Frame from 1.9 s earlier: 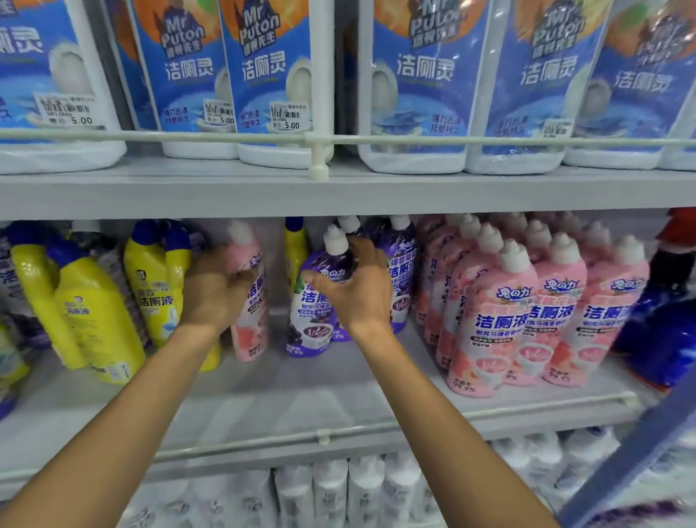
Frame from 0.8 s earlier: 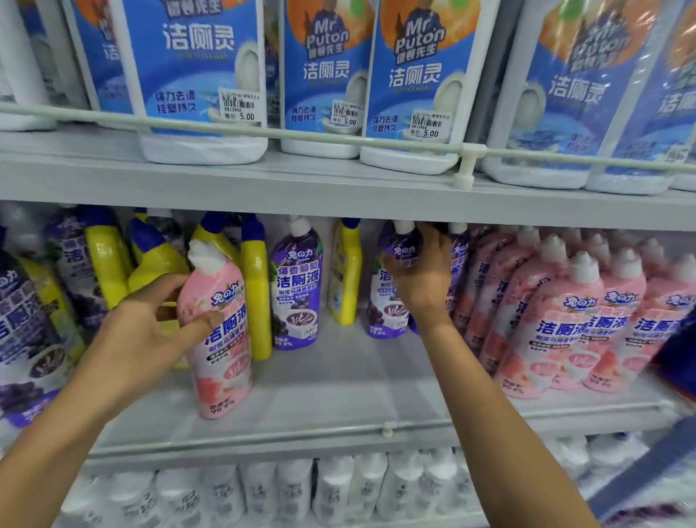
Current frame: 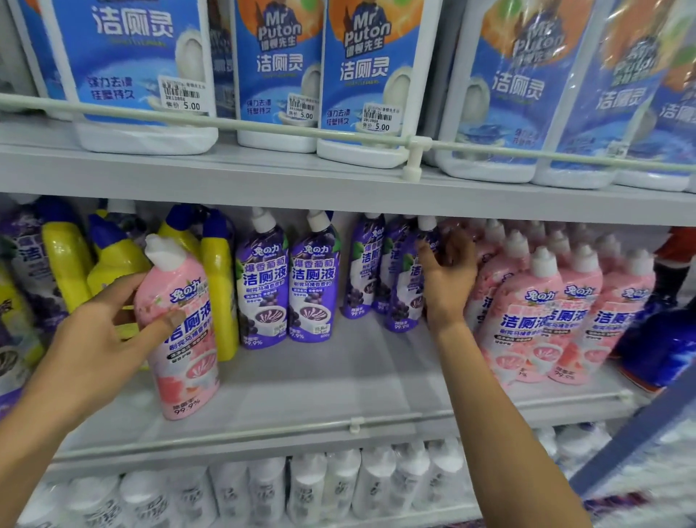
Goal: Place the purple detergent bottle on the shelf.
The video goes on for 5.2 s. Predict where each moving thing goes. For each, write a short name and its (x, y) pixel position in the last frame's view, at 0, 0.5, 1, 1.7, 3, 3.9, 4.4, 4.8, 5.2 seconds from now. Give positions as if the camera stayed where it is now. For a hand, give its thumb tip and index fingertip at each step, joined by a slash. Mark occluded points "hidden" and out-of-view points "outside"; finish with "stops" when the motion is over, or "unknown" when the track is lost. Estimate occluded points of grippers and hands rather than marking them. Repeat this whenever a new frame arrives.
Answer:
pink detergent bottle: (179, 332) (180, 333) (194, 333) (363, 329) (618, 328) (545, 341) (517, 341) (511, 340) (519, 338)
pink detergent bottle: (522, 319) (522, 319) (522, 319) (522, 319) (522, 319) (522, 319) (522, 319) (522, 319) (490, 315)
purple detergent bottle: (412, 279) (379, 279) (328, 283) (344, 282) stops
left hand: (188, 311)/(175, 278) (185, 316)/(180, 281) (201, 312)/(197, 283) (374, 309)/(372, 289) (331, 272)/(310, 229) (337, 274)/(311, 230) (335, 279)/(313, 228) (385, 286)/(367, 249) (482, 324)/(466, 298)
right hand: (416, 244)/(443, 233) (356, 259)/(400, 232) (303, 265)/(349, 237) (381, 331)/(399, 299) (576, 328)/(691, 308) (534, 342)/(608, 308) (501, 342)/(576, 310) (497, 341)/(572, 311) (504, 342)/(583, 309)

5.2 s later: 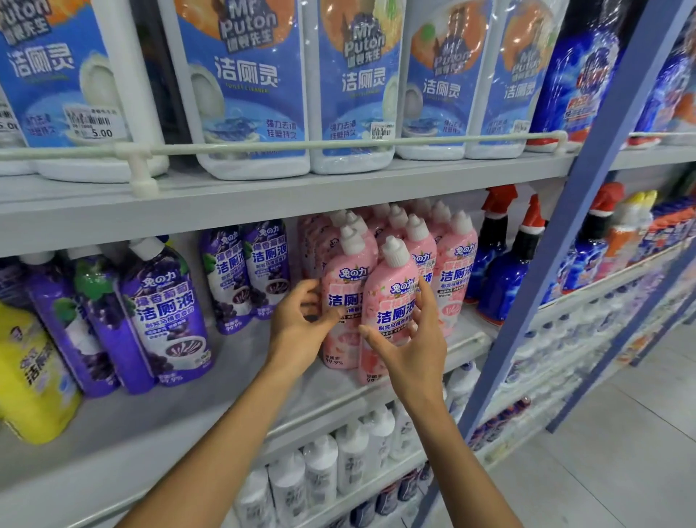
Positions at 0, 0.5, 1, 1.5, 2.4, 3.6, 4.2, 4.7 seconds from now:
pink detergent bottle: (390, 310) (403, 309) (400, 308) (397, 307) (395, 312) (361, 327) stops
pink detergent bottle: (345, 302) (365, 291) (364, 289) (364, 284) (365, 287) (336, 293) stops
purple detergent bottle: (169, 316) (169, 316) (169, 316) (169, 316) (169, 316) (171, 306) (143, 330) (2, 381)
purple detergent bottle: (268, 267) (268, 267) (268, 267) (268, 267) (268, 267) (271, 266) (229, 292) (155, 317)
left hand: (344, 311)/(327, 289) (361, 308)/(346, 296) (339, 273)/(330, 263) (349, 327)/(344, 314) (347, 326)/(340, 314) (178, 294)/(132, 266) (146, 307)/(103, 298) outside
right hand: (360, 325)/(421, 276) (371, 321)/(433, 275) (366, 320)/(426, 275) (362, 323)/(420, 279) (362, 323)/(422, 284) (249, 244)/(272, 219) (207, 289)/(224, 267) (129, 304)/(149, 289)

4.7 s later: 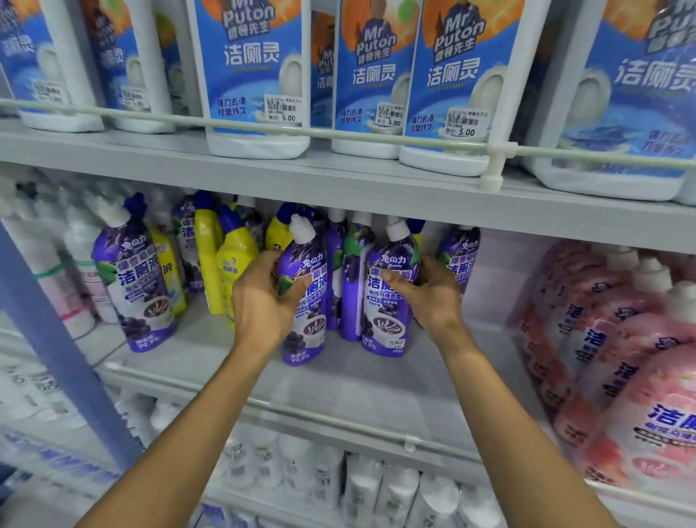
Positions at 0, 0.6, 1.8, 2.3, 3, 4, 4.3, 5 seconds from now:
purple detergent bottle: (303, 294) (274, 287) (245, 266) (245, 266) (245, 266) (245, 266) (245, 266) (221, 284)
purple detergent bottle: (389, 292) (346, 284) (312, 262) stops
purple detergent bottle: (459, 261) (459, 261) (467, 284) (478, 289) (351, 294) (288, 297) (273, 299) (267, 301)
yellow detergent bottle: (415, 234) (415, 234) (417, 256) (419, 286) (286, 304) (262, 303) stops
left hand: (309, 276)/(291, 264) (273, 265)/(255, 241) (440, 259)/(418, 243) (425, 278)/(416, 255) (291, 306)/(271, 263) (233, 266)/(220, 247) (235, 250)/(226, 237) (219, 274)/(208, 247)
right hand: (380, 274)/(395, 268) (338, 266)/(354, 260) (453, 267)/(472, 246) (451, 274)/(468, 256) (341, 288)/(356, 265) (314, 297)/(341, 277) (323, 301)/(342, 283) (308, 311)/(332, 289)

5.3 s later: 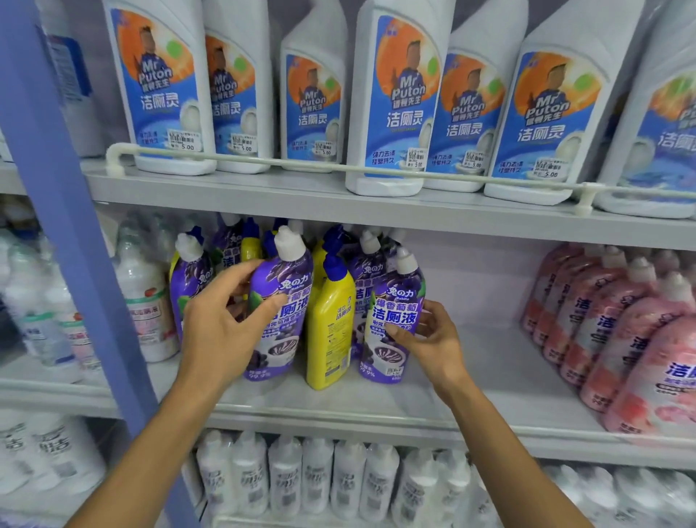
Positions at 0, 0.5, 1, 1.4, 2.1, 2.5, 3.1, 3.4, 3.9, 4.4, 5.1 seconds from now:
purple detergent bottle: (406, 274) (406, 274) (406, 274) (406, 274) (406, 274) (406, 274) (406, 274) (400, 292) (428, 301) (472, 328) (467, 330)
purple detergent bottle: (278, 310) (461, 329) (484, 324) (457, 297) (445, 283) (450, 288) (467, 268) stops
purple detergent bottle: (367, 283) (367, 283) (367, 283) (367, 283) (367, 283) (367, 283) (381, 295) (375, 291) (381, 306) (414, 326) (407, 323)
purple detergent bottle: (393, 320) (528, 328) (552, 329) (511, 301) (490, 287) (493, 291) (514, 279) stops
left hand: (282, 300)/(268, 264) (464, 316)/(460, 284) (485, 358)/(463, 330) (455, 333)/(442, 314) (441, 314)/(424, 296) (441, 311)/(427, 296) (421, 263)/(379, 246) (405, 271)/(377, 252) (416, 289)/(384, 264) (448, 313)/(419, 287) (417, 336)/(403, 310)
right hand: (389, 329)/(409, 308) (523, 340)/(535, 320) (531, 358)/(555, 340) (495, 329)/(515, 311) (479, 309)/(494, 293) (480, 310)/(495, 292) (433, 274)/(445, 250) (392, 263)/(395, 241) (425, 282)/(437, 269) (476, 310)/(468, 292) (482, 301)/(468, 296)

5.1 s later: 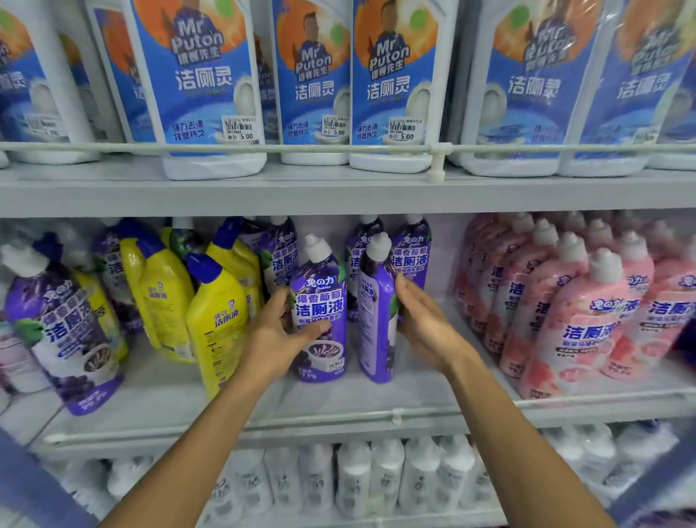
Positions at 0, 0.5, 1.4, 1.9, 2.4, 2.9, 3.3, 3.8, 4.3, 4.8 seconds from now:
purple detergent bottle: (377, 314) (381, 314) (410, 281) (411, 280) (408, 277) (404, 275) (404, 277) (403, 276) (403, 279) (402, 289)
purple detergent bottle: (319, 314) (329, 311) (363, 282) (366, 280) (362, 277) (359, 277) (360, 279) (358, 278) (355, 279) (348, 290)
left hand: (325, 327)/(309, 300) (336, 344)/(320, 316) (377, 310)/(357, 297) (376, 304)/(358, 293) (370, 305)/(356, 293) (367, 302)/(350, 289) (375, 298)/(359, 272) (373, 294)/(346, 262) (374, 292)/(351, 269) (365, 307)/(356, 280)
right hand: (383, 283)/(378, 278) (366, 334)/(393, 309) (409, 314)/(429, 299) (411, 311)/(429, 295) (408, 308)/(426, 292) (404, 306)/(420, 286) (401, 303)/(411, 268) (395, 287)/(410, 256) (389, 293)/(393, 267) (391, 307)/(388, 281)

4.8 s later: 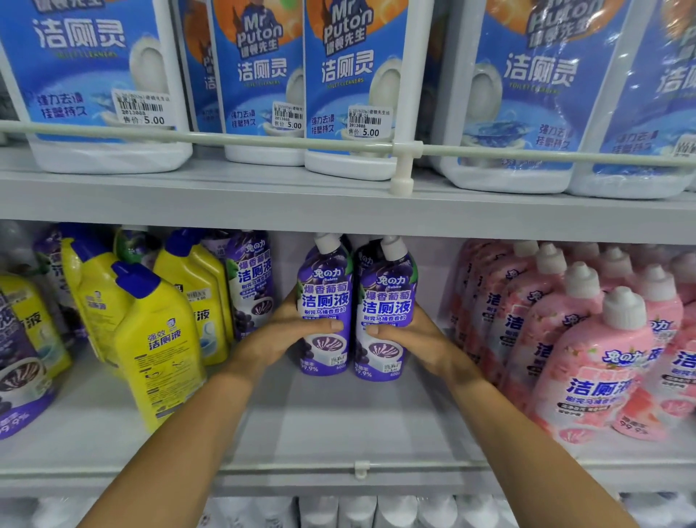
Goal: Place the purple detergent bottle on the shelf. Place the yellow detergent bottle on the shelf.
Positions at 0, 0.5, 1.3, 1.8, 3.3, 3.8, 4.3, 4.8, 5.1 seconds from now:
purple detergent bottle: (385, 311) (387, 320) (373, 321) (369, 316) (367, 302) (370, 298) stops
purple detergent bottle: (325, 308) (308, 309) (312, 318) (312, 317) (315, 300) (320, 295) stops
left hand: (339, 331)/(334, 298) (327, 331)/(319, 298) (328, 343)/(327, 306) (320, 349)/(300, 307) (323, 338)/(312, 312) (326, 333)/(314, 305) (312, 319)/(290, 299) (126, 330)/(94, 308) (100, 341)/(85, 322)
right hand: (368, 334)/(369, 302) (371, 347)/(370, 316) (352, 345)/(379, 303) (363, 336)/(389, 295) (356, 342)/(373, 296) (361, 331)/(377, 285) (371, 320)/(405, 287) (156, 322)/(181, 277) (134, 331)/(161, 288)

